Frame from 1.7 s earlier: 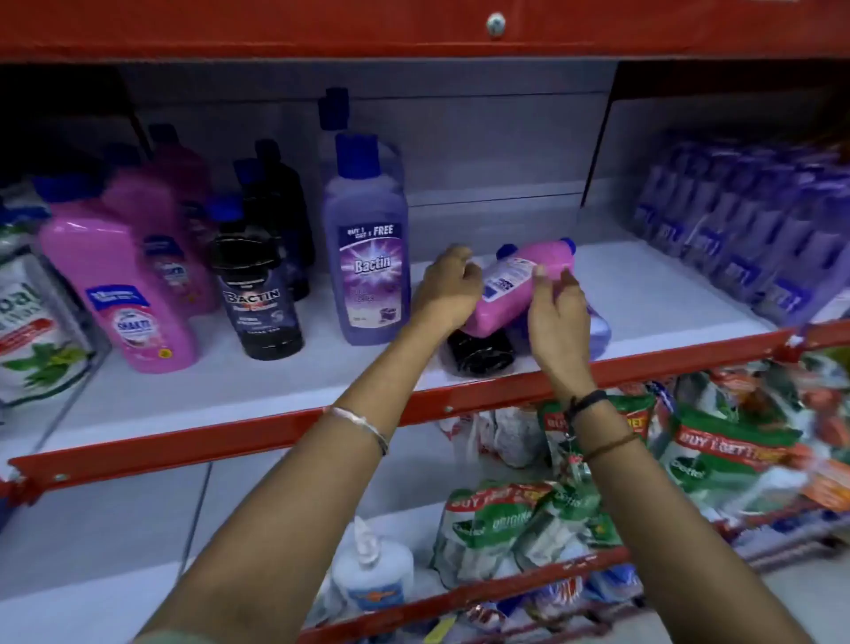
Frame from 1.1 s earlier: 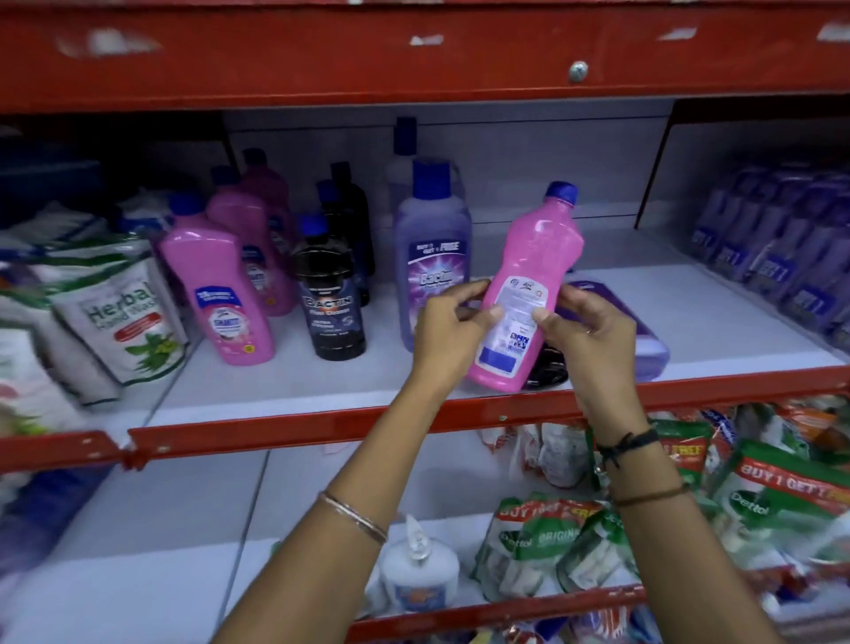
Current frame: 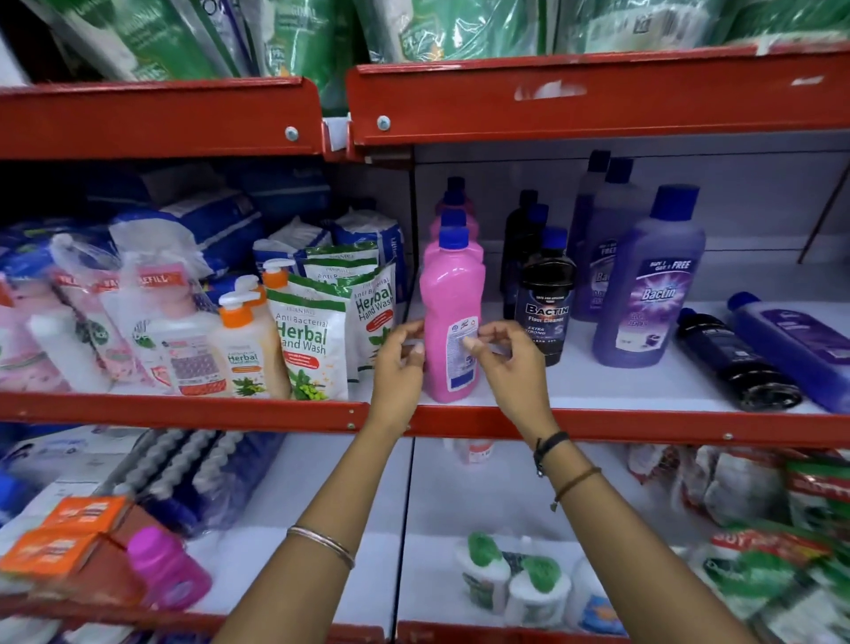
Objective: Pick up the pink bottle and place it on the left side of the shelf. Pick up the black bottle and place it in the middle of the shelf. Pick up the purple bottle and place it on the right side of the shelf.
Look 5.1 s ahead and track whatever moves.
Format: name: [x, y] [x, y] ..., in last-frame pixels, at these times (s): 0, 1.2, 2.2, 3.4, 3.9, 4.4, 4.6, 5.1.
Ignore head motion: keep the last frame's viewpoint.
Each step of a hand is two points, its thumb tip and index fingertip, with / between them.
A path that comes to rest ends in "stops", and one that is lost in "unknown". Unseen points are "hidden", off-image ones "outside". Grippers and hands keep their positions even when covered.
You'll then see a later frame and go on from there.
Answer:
black Bactin bottle with blue cap: [734, 359] [734, 359] [712, 313] [548, 321] stops
purple Bactin bottle with blue cap: [801, 348] [801, 348] [801, 348] [801, 348] [801, 348] [809, 356] [802, 354] [808, 315]
left hand: [424, 346]/[432, 322] [596, 343]/[593, 314] [718, 326]/[696, 299] [537, 364]/[530, 313] [547, 364]/[539, 324] [793, 350]/[766, 339] [822, 352]/[774, 349] [827, 349]/[784, 315]
right hand: [466, 340]/[478, 334] [632, 342]/[631, 327] [727, 346]/[736, 304] [569, 336]/[556, 322] [605, 334]/[598, 317] outside [840, 339]/[843, 355] [844, 343]/[842, 325]

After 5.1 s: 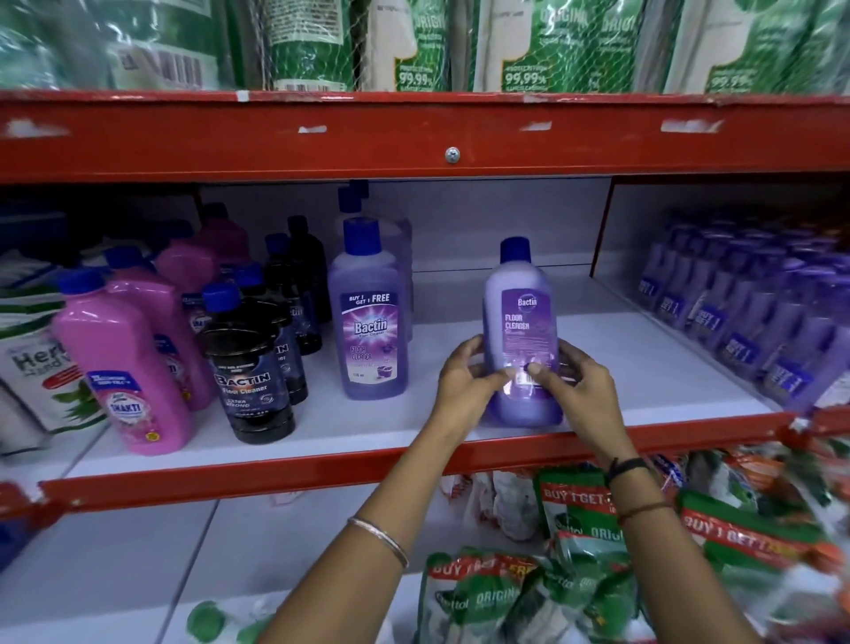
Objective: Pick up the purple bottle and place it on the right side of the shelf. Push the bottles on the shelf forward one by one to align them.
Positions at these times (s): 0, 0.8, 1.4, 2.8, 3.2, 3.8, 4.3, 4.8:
pink Shakti bottle with blue cap: [120, 365] [120, 365] [120, 365] [120, 365] [120, 365] [120, 365] [120, 367] [83, 388]
black Bactin bottle with blue cap: [246, 369] [246, 369] [246, 369] [246, 369] [237, 374] [223, 393] [211, 395] [211, 395]
purple Bactin bottle with blue cap: [521, 337] [368, 348] [364, 346] [368, 354] stops
left hand: [514, 373]/[491, 340] [326, 397]/[333, 373] [368, 400]/[331, 358] [127, 425]/[169, 361] [118, 391]/[179, 336] [55, 441]/[154, 368] outside/[66, 349] outside/[21, 367]
right hand: [527, 366]/[536, 347] [395, 384]/[394, 360] [376, 379]/[388, 358] [331, 430]/[321, 386] [247, 367]/[241, 346] [236, 409]/[257, 367] [99, 393]/[139, 365] [92, 409]/[75, 396]

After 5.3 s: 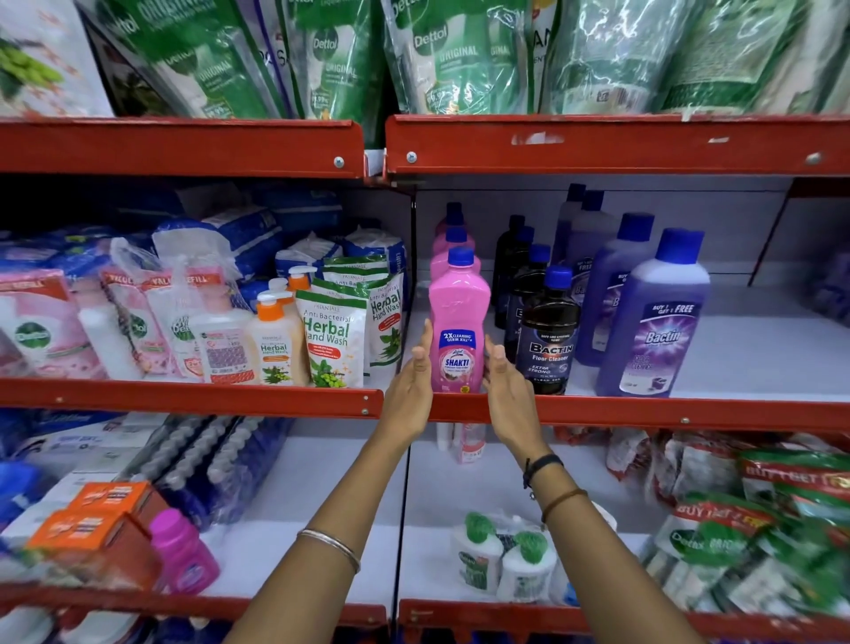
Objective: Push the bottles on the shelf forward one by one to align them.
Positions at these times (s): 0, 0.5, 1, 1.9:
left hand: [422, 346]/[428, 313] [426, 353]/[420, 325] [528, 340]/[519, 327] [625, 336]/[609, 324]
right hand: [493, 348]/[476, 335] [539, 358]/[515, 341] [595, 339]/[561, 337] [708, 349]/[678, 329]

